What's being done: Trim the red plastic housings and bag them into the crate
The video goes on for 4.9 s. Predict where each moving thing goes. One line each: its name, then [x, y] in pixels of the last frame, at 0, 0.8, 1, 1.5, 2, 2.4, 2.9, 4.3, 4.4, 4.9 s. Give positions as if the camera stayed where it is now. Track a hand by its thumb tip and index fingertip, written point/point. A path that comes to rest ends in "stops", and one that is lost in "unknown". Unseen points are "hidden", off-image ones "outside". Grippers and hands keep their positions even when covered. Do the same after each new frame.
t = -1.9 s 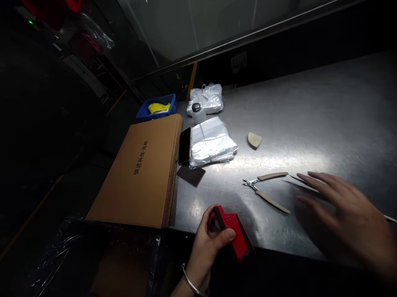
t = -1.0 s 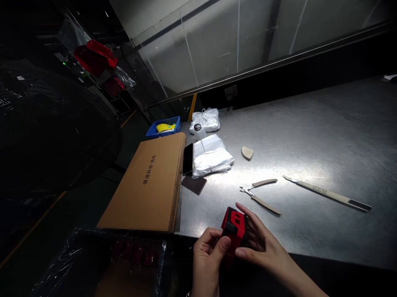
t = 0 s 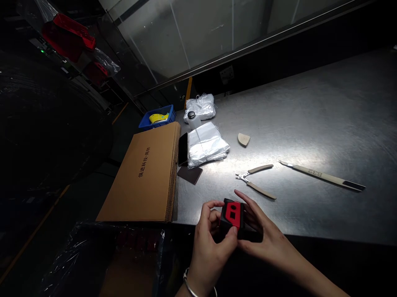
red and black plastic housing: [233, 217] [237, 217] [238, 218] [241, 219] [245, 221] [238, 224] [225, 222] [225, 215] stops
beige-handled cutting pliers: [254, 179] [254, 179] [254, 179] [254, 179] [254, 179] [254, 179] [250, 178] [265, 222] stops
left hand: [235, 228]/[224, 207] [239, 227]/[233, 203] [233, 217]/[229, 200] [223, 213]/[229, 208] [233, 218]/[243, 223] [240, 222]/[243, 222] [217, 209]/[227, 220] [225, 223]/[230, 217] [225, 222]/[231, 218] [225, 224]/[231, 221]
right hand: [233, 235]/[234, 192] [240, 236]/[240, 190] [240, 239]/[239, 189] [239, 237]/[244, 189] [243, 232]/[249, 190] [245, 234]/[244, 195] [247, 182]/[246, 166] [266, 226]/[258, 205] [266, 227]/[257, 204] [269, 225]/[262, 211]

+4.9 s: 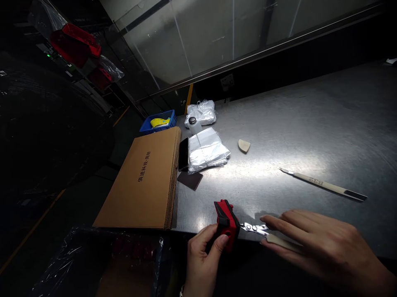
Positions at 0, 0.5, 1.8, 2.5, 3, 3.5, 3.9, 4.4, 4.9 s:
red and black plastic housing: [227, 224] [228, 224] [228, 222] [227, 223] [227, 223] [227, 222] [210, 220] [202, 215] [204, 216]
beige-handled cutting pliers: [268, 233] [267, 234] [271, 230] [267, 235] [269, 183] [269, 183] [265, 188] [262, 202] [266, 219]
right hand: [272, 236]/[264, 221] [272, 239]/[263, 220] [274, 238]/[267, 219] [274, 237]/[266, 221] [259, 210]/[250, 185] [249, 203]/[245, 189] [267, 200]/[268, 171] [255, 207]/[252, 195] [255, 225]/[247, 209]

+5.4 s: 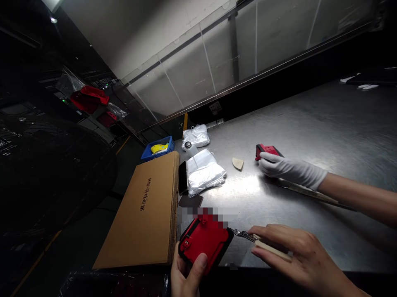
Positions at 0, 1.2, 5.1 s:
red and black plastic housing: [205, 243] [208, 244] [224, 247]
beige-handled cutting pliers: [258, 241] [260, 240] [253, 213]
left hand: [202, 249]/[196, 239] [202, 250]/[197, 240] [229, 257]/[213, 231]

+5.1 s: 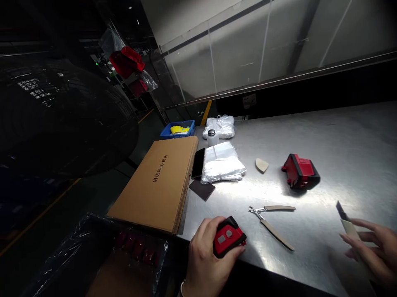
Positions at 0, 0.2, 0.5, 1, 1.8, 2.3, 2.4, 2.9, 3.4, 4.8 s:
red and black plastic housing: [229, 237] [230, 239] [229, 244] [232, 250] [230, 254] [234, 242] [243, 242] [237, 227] [233, 215] [233, 215]
beige-handled trimming knife: hidden [329, 270] [335, 249] [283, 249] [358, 236] outside stops
left hand: [236, 247]/[228, 219] [240, 250]/[232, 222] [237, 252]/[230, 225] [237, 253]/[231, 227] [240, 266]/[233, 237] [241, 254]/[223, 225] [239, 248]/[226, 217] [232, 165]/[229, 165] [227, 161]/[225, 164] [226, 159]/[226, 160]

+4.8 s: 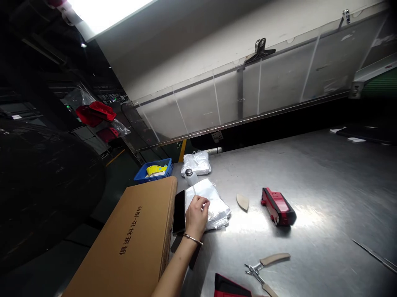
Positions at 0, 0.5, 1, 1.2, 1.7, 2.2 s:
red and black plastic housing: [231, 288] [234, 217] [235, 217] [223, 220] [225, 225] [236, 220]
clear plastic bag: [208, 203] [206, 203] [205, 204] [211, 208] [222, 222] [234, 220]

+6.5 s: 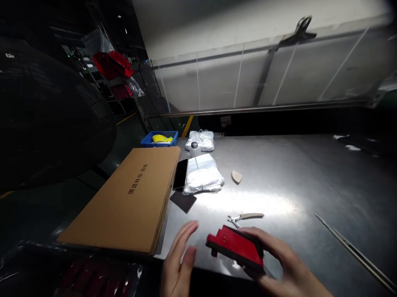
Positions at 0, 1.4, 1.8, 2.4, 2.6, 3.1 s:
red and black plastic housing: [237, 248] [218, 266] [217, 261] stops
beige-handled trimming knife: [354, 252] [343, 237] [281, 238] [251, 231] stops
right hand: [250, 260]/[239, 229] [320, 224]/[327, 224] [278, 242]/[265, 230] [245, 251]/[231, 242] [245, 250]/[230, 242] [248, 248]/[230, 241]

